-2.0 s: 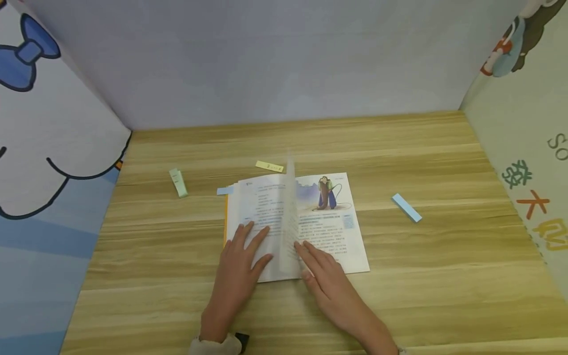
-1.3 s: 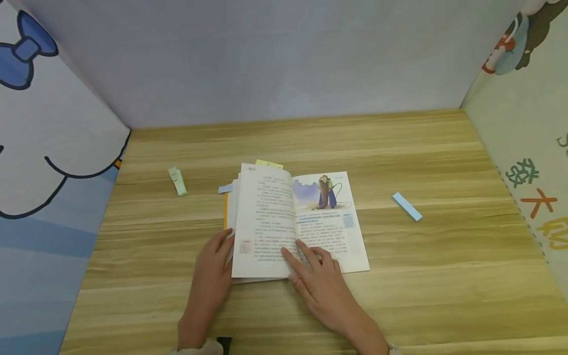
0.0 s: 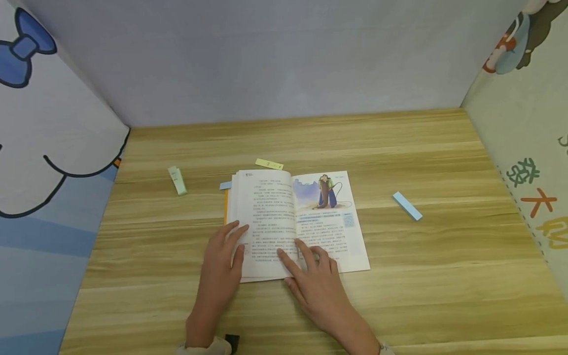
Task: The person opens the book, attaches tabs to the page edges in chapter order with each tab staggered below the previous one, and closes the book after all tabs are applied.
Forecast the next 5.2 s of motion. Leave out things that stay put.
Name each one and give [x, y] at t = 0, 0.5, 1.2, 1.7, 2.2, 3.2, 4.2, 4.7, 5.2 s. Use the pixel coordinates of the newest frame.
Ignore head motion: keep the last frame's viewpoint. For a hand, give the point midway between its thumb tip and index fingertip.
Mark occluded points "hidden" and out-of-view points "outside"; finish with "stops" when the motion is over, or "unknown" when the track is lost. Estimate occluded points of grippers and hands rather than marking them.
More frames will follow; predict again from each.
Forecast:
left hand: [245, 233] [262, 240] [263, 246] [262, 246] unknown
right hand: [279, 259] [278, 260] [311, 243] [335, 239] [347, 239] [346, 240] [318, 238] [298, 249] [285, 257]

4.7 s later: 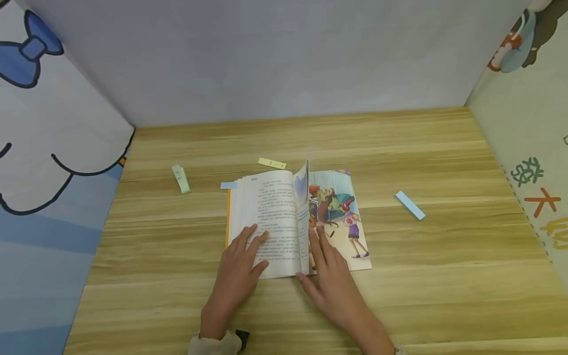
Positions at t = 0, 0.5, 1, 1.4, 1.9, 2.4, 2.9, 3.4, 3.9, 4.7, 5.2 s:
left hand: [265, 244] [261, 244] [248, 241] [236, 237] [246, 231] [271, 235] [284, 239] [281, 241] stops
right hand: [299, 248] [287, 255] [285, 258] [283, 259] [288, 255] [289, 255] [322, 239] [346, 237] [346, 238] [342, 230] [342, 227]

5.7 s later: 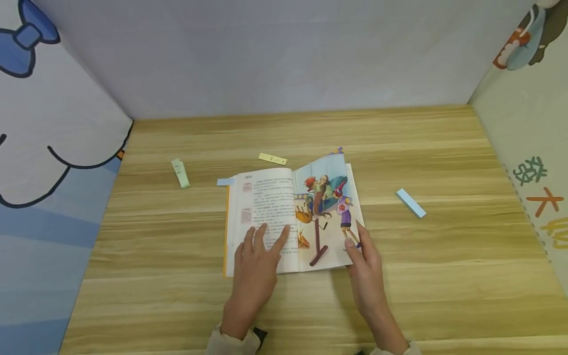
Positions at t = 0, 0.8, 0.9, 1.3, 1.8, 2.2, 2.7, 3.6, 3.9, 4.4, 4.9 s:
left hand: [281, 238] [276, 242] [275, 242] [257, 242] [238, 245] [215, 237] [245, 233] [274, 233] [278, 232] stops
right hand: [342, 223] [320, 236] [316, 238] [299, 248] [284, 252] [281, 251] [277, 255] [319, 238] [339, 235] [348, 236] [346, 236]

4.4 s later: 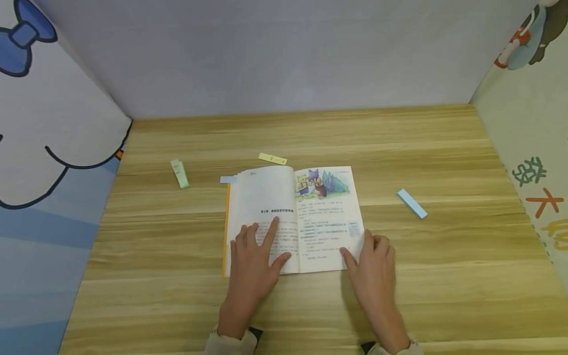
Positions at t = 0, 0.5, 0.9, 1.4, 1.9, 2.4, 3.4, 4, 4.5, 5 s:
right hand: [348, 236] [347, 236] [346, 237] [347, 229] [352, 223] [349, 229] [295, 252] [284, 258] stops

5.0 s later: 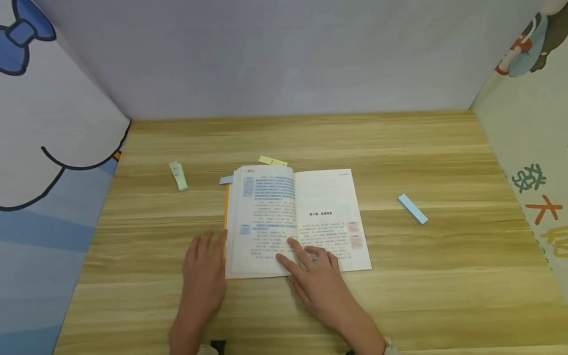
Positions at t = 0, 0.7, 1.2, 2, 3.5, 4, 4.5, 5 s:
left hand: [225, 241] [267, 237] [268, 242] [266, 245] [284, 249] [278, 249] [271, 233] [218, 190]
right hand: [280, 262] [278, 267] [277, 267] [290, 237] [292, 229] [287, 235] stops

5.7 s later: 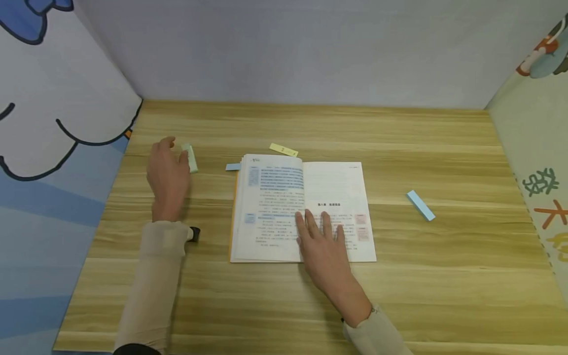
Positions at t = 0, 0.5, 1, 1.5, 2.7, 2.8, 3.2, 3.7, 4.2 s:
pale green sticky tab: [191, 158] [190, 157] [190, 156] [190, 157] [187, 157] [188, 156] [201, 159] [238, 166] [279, 181]
left hand: [184, 146] [181, 143] [182, 144] [183, 148] [184, 151] [185, 150] [199, 154] [234, 162] [275, 175]

